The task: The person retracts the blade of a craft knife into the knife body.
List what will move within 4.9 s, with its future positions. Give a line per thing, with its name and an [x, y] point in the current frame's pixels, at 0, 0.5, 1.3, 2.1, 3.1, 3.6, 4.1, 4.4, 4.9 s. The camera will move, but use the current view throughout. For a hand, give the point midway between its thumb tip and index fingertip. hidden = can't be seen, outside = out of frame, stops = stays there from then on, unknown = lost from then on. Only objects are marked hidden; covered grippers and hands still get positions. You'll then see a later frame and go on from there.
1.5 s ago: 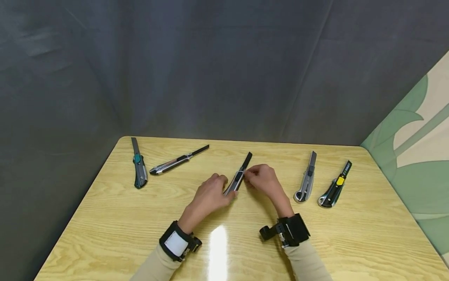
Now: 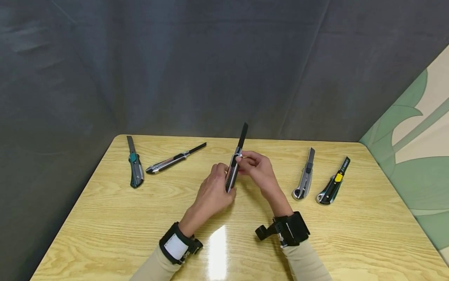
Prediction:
silver and black craft knife with wide dark blade: [234, 165] [235, 162] [232, 167] [229, 170] stops
left hand: [237, 180] [242, 178] [239, 171] [235, 168] stops
right hand: [243, 157] [245, 151] [240, 151] [235, 151] [234, 153] stops

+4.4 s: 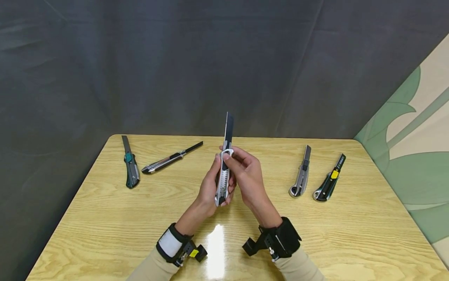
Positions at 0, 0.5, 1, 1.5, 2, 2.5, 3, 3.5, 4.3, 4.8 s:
left hand: [230, 168] [229, 167] [228, 165] [227, 163] [228, 161] [228, 162] [227, 157] [226, 158] [225, 157] [225, 161]

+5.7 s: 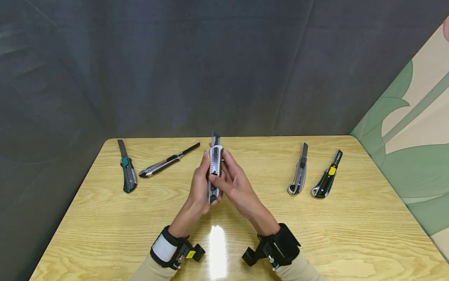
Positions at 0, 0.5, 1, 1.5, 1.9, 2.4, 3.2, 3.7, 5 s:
silver and black craft knife with wide dark blade: [215, 169] [214, 169] [214, 169] [214, 169] [220, 172] [221, 174] [220, 185] [221, 193] [224, 199]
left hand: [220, 160] [220, 158] [220, 163] [220, 161] [227, 168] [228, 167] [223, 176] [224, 184] [224, 189]
right hand: [219, 160] [218, 163] [218, 164] [218, 163] [228, 161] [230, 162] [228, 171] [228, 181] [230, 183]

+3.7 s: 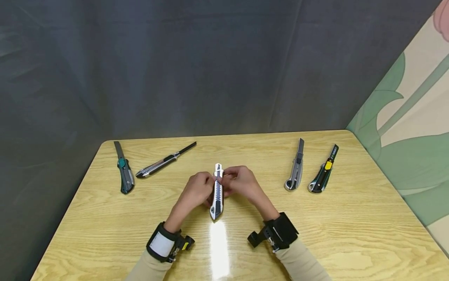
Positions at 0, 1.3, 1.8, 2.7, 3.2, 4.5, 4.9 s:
silver and black craft knife with wide dark blade: [217, 191] [222, 196] [223, 197] [226, 211] stops
gray metal craft knife with silver blade: [296, 166] [296, 166] [296, 166] [296, 167] [291, 166] [257, 160] [246, 163]
left hand: [221, 182] [221, 187] [225, 185] [245, 179] [247, 176] [248, 172] [243, 168]
right hand: [225, 179] [227, 181] [254, 163] [308, 157] [297, 167] [259, 152] [249, 155]

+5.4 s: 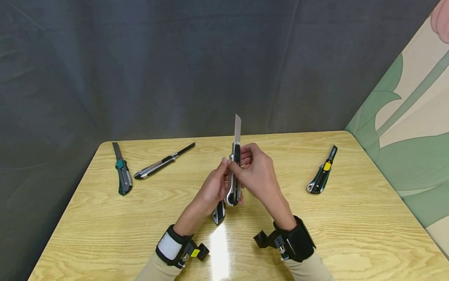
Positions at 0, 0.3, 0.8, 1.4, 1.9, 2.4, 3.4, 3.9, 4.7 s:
gray metal craft knife with silver blade: [235, 166] [230, 168] [225, 168] [225, 168] [224, 168] [223, 169] [220, 169] stops
left hand: [238, 166] [238, 167] [233, 164] [233, 165] [231, 167] [230, 167] [228, 165] stops
right hand: [238, 157] [236, 156] [233, 155] [225, 158] [224, 158] [223, 159] [220, 161] stops

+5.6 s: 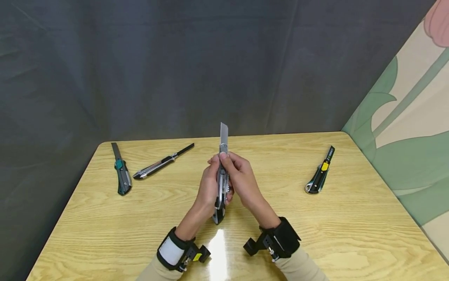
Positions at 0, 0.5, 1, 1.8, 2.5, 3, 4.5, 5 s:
right hand: [222, 158] [220, 159] [219, 160] [217, 161] [216, 163] [216, 163] [214, 167] [214, 168]

